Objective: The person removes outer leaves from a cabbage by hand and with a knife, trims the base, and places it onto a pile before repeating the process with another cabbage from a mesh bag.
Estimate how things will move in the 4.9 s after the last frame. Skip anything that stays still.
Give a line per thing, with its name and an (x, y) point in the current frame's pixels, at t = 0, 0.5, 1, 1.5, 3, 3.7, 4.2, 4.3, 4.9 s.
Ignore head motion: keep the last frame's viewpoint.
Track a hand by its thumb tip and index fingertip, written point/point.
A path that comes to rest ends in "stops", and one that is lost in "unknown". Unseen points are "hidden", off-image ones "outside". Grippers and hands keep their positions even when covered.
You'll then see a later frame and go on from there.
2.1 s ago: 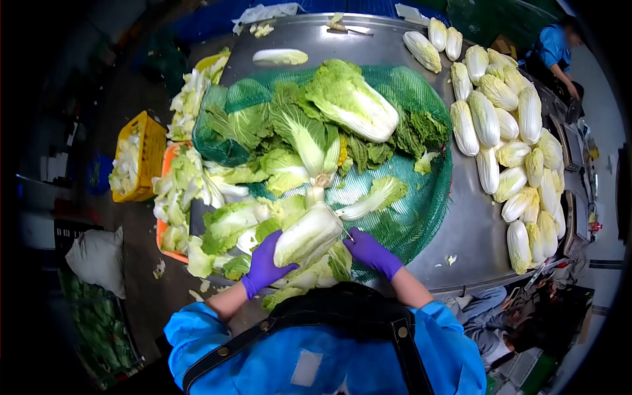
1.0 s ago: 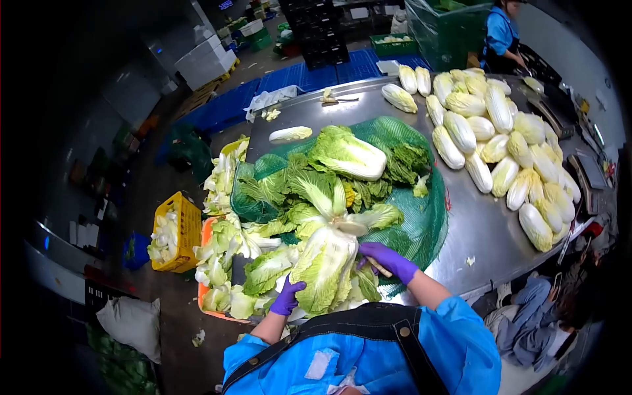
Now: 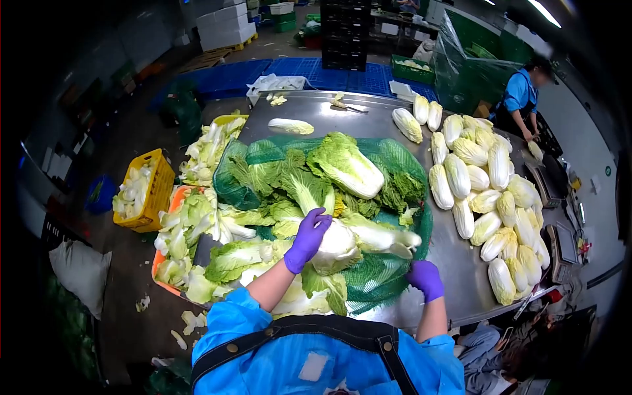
napa cabbage: (334, 247) (349, 249) (342, 244) (340, 247) (337, 268) (294, 241) (328, 270) stops
curved knife with wooden handle: (367, 242) (378, 228) (361, 237) (386, 241) (355, 253) (408, 263) (355, 265) stops
left hand: (328, 220)/(325, 210) (353, 228)/(334, 208) (349, 248)/(344, 225) (352, 261)/(334, 228) (344, 287)/(336, 250) (250, 233)/(262, 212) (328, 291)/(337, 251) stops
right hand: (411, 270)/(415, 264) (362, 237)/(366, 232) (352, 236)/(357, 233) (374, 242)/(383, 225) (336, 278)/(350, 248) (399, 261)/(407, 249) (344, 288)/(347, 254) (346, 286)/(347, 253) (343, 283)/(348, 247)

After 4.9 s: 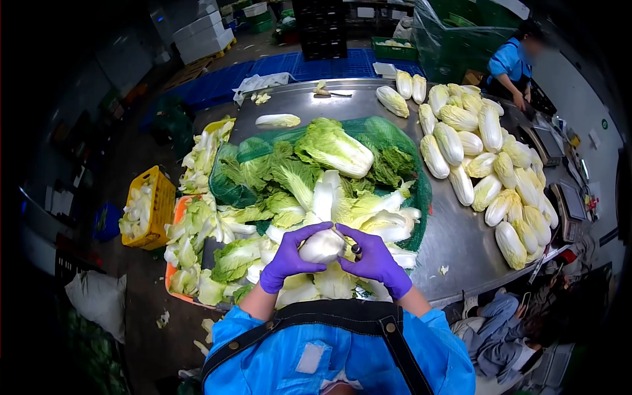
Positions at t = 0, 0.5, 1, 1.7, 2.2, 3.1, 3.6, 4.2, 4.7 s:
napa cabbage: (322, 248) (295, 232) (308, 223) (327, 229) (322, 234) (307, 231) (331, 230) (331, 237) (336, 233)
curved knife with wooden handle: (351, 244) (409, 221) (366, 235) (362, 234) (373, 237) (437, 237) (412, 241) (385, 245) (377, 270)
left hand: (326, 268)/(328, 226) (275, 234)/(274, 204) (253, 217)/(267, 199) (286, 208)/(301, 199) (289, 222)/(306, 211) (296, 225)/(298, 214) (300, 217)/(320, 210) (293, 216)/(328, 203) (296, 215)/(330, 204)
right hand: (339, 261)/(339, 225) (393, 236)/(383, 219) (342, 260)/(354, 218) (346, 267)/(351, 237) (357, 258)/(350, 254) (418, 238)/(414, 229) (353, 263)/(357, 239) (374, 253)/(365, 245) (356, 273)/(361, 247)

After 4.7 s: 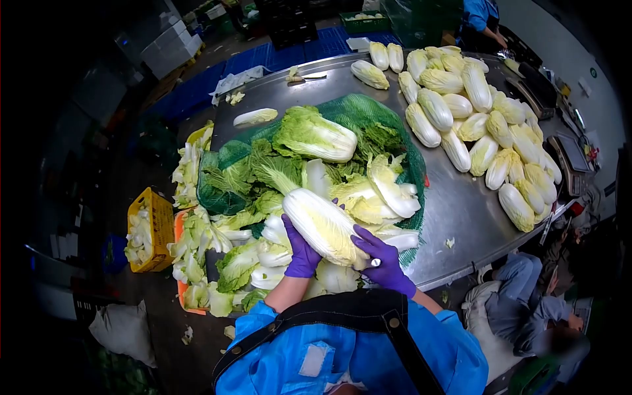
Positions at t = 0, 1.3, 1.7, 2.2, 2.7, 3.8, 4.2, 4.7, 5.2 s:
napa cabbage: (326, 228) (327, 237) (335, 246) (323, 230) (319, 229) (315, 226) (311, 223) (327, 228) (329, 228)
curved knife with wooden handle: (374, 261) (365, 224) (362, 218) (358, 236) (352, 244) (353, 241) (355, 244) (358, 224) (359, 220)
left hand: (281, 216)/(316, 197) (326, 245)/(320, 215) (338, 263)/(335, 222) (315, 230)/(314, 210) (311, 231)/(309, 209) (307, 231)/(303, 205) (300, 225)/(297, 203) (337, 241)/(314, 208) (340, 241)/(314, 212)
right hand: (354, 267)/(353, 240) (348, 249)/(354, 216) (354, 252)/(349, 218) (363, 246)/(360, 246) (361, 258)/(361, 262) (361, 256)/(360, 260) (364, 258)/(362, 263) (350, 239)/(358, 225) (352, 233)/(357, 226)

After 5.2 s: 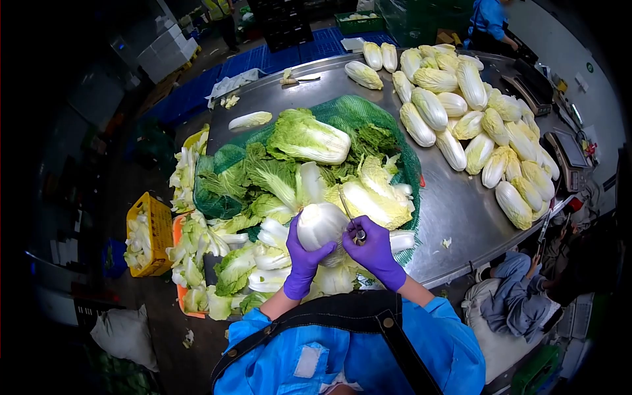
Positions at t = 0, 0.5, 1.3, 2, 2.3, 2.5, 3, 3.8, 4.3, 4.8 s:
napa cabbage: (323, 231) (323, 230) (315, 225) (309, 221) (319, 224) (322, 225) stops
curved knife with wooden handle: (353, 222) (385, 221) (341, 244) (341, 248) (352, 222) (350, 217) (351, 220) (367, 218) (373, 219) (366, 219)
left hand: (334, 244)/(308, 215) (312, 229)/(307, 213) (308, 227)/(299, 210) (301, 222)/(288, 206) (321, 231)/(300, 209) (330, 234)/(305, 213) (331, 235)/(307, 213) (338, 240)/(304, 211) (343, 240)/(308, 211) (336, 235)/(307, 211)
right hand: (346, 236)/(350, 229) (354, 236)/(358, 231) (345, 258)/(348, 264) (347, 263)/(352, 265) (341, 242)/(348, 227) (336, 235)/(344, 219) (336, 236)/(340, 228) (340, 237)/(342, 226) (344, 234)/(346, 229) (344, 232)/(350, 223)

